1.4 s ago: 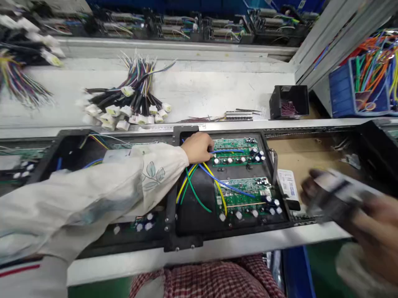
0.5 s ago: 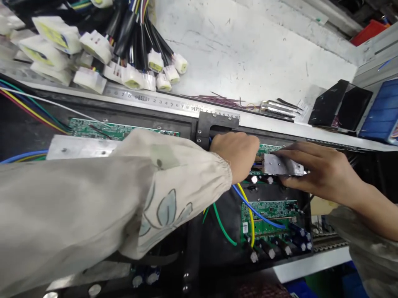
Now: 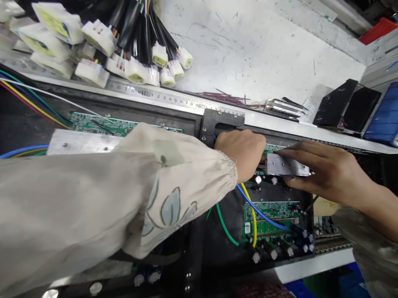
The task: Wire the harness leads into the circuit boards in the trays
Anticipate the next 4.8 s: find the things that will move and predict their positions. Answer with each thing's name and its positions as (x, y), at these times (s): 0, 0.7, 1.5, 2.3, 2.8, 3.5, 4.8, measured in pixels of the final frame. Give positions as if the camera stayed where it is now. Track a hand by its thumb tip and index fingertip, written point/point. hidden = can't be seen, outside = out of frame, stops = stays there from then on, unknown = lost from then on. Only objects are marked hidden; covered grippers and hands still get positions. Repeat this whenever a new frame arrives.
aluminium heat sink bar with transistors: (288, 166) (287, 166) (286, 166) (287, 163) (284, 163) (277, 166) (293, 166)
left hand: (245, 157)/(254, 156) (251, 154)/(258, 155) (251, 155)/(258, 155) (245, 162)/(265, 159) (249, 163)/(268, 162) (247, 162)/(264, 164) (285, 177)/(277, 174)
right hand: (285, 173)/(279, 155) (283, 174)/(277, 156) (284, 173)/(276, 156) (320, 182)/(308, 176) (295, 190)/(295, 176) (296, 174)/(281, 157) (306, 162)/(297, 159)

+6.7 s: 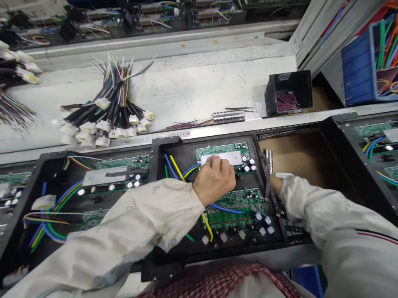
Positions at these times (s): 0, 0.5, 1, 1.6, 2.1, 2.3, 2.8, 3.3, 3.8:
thick blue wire lead: (215, 207) (215, 207) (215, 207) (215, 207) (200, 182) (200, 182) (200, 177) (201, 177) (175, 184)
thick yellow wire lead: (205, 219) (205, 219) (205, 219) (194, 197) (196, 189) (194, 188) (195, 184) (192, 186) (175, 187)
thick green wire lead: (189, 238) (189, 238) (189, 238) (189, 213) (178, 183) (178, 182) (180, 180) (182, 181) (175, 184)
left hand: (226, 164)/(224, 170) (227, 165)/(224, 171) (219, 178)/(219, 175) (186, 224)/(191, 223) (206, 222)/(200, 220) (206, 224)/(199, 222) (209, 225)/(202, 218) (210, 231)/(205, 221) (212, 224)/(209, 215)

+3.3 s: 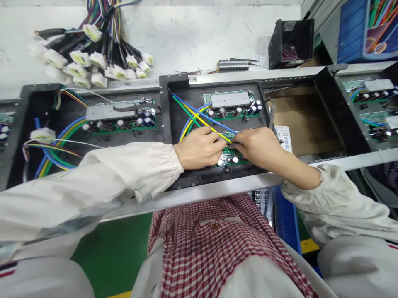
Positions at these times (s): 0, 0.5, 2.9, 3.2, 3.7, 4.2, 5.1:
aluminium heat sink bar with transistors: hidden hidden (352, 133) (259, 105) (232, 140) (231, 143) (240, 143)
thick blue wire lead: (208, 118) (186, 117) (182, 126) (179, 124) (174, 123) (173, 118) (178, 125)
thick yellow wire lead: (202, 121) (189, 113) (184, 123) (181, 121) (177, 121) (175, 116) (180, 124)
thick green wire lead: (192, 117) (187, 115) (182, 124) (180, 124) (176, 124) (174, 119) (179, 125)
left hand: (223, 148)/(215, 151) (226, 139)/(221, 141) (214, 146)/(212, 150) (209, 148)/(210, 154) (204, 147)/(208, 143) (204, 141)/(208, 145) (211, 149)/(227, 143)
right hand: (234, 146)/(237, 145) (231, 145)/(232, 146) (376, 118)/(310, 125) (262, 122)/(254, 92) (240, 143)/(226, 139) (237, 147)/(223, 141) (265, 146)/(254, 135)

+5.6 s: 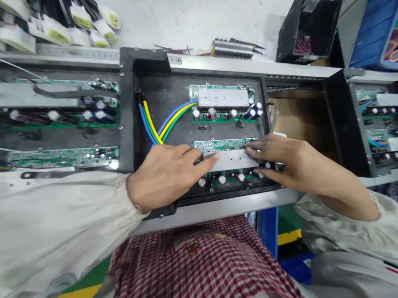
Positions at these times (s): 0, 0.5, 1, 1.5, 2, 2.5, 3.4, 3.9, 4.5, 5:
aluminium heat sink bar with transistors: (231, 160) (232, 162) (232, 160) (232, 162) (229, 161) (230, 163) (242, 161) (239, 160) (235, 162) (235, 162)
left hand: (193, 165)/(215, 157) (192, 165)/(216, 157) (194, 165)/(214, 158) (195, 165)/(216, 157) (196, 167)/(216, 160) (199, 165)/(215, 160) (226, 177)/(228, 169) (227, 171)/(229, 169) (228, 171)/(231, 172) (230, 169)/(227, 172)
right hand: (257, 170)/(244, 155) (253, 170)/(245, 155) (248, 185)/(256, 175) (249, 169)/(234, 153) (251, 166)/(231, 154) (250, 166)/(229, 154) (256, 165)/(236, 152) (252, 164)/(235, 154) (251, 166)/(234, 152) (249, 168)/(232, 154)

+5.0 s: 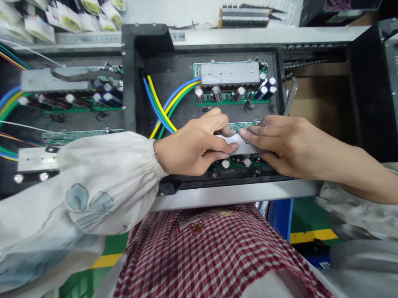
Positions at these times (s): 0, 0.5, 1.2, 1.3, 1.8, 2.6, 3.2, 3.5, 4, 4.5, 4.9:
left hand: (232, 151)/(231, 156) (234, 153)/(233, 156) (228, 151)/(233, 155) (230, 153)/(234, 156) (221, 148)/(210, 138) (220, 145)/(214, 143) (225, 146)/(219, 140) (229, 148)/(222, 140) (228, 148)/(220, 144) (221, 145)/(216, 142) (225, 145)/(216, 137)
right hand: (256, 151)/(237, 137) (251, 153)/(236, 139) (255, 151)/(235, 137) (254, 151)/(234, 137) (258, 153)/(238, 136) (260, 149)/(244, 135) (267, 132)/(256, 135) (269, 132)/(259, 140) (266, 155)/(250, 146) (255, 156)/(252, 154) (257, 151)/(241, 145)

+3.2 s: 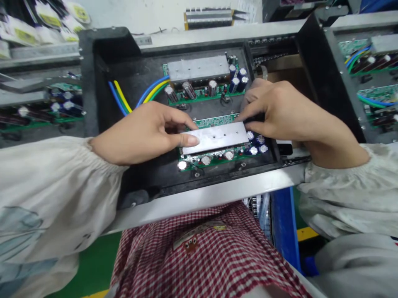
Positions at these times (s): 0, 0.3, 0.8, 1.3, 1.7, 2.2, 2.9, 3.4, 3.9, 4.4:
left hand: (201, 141)/(198, 137) (205, 142)/(201, 137) (205, 143)/(199, 142) (197, 141)/(195, 140) (201, 141)/(195, 136) (201, 143)/(197, 139) (203, 141)/(194, 143) (201, 142)/(200, 142) (200, 139)/(206, 136) (196, 137)/(206, 133)
right hand: (245, 122)/(236, 127) (248, 122)/(240, 132) (246, 144)/(228, 138) (234, 148)/(232, 146) (235, 142)/(221, 140) unknown

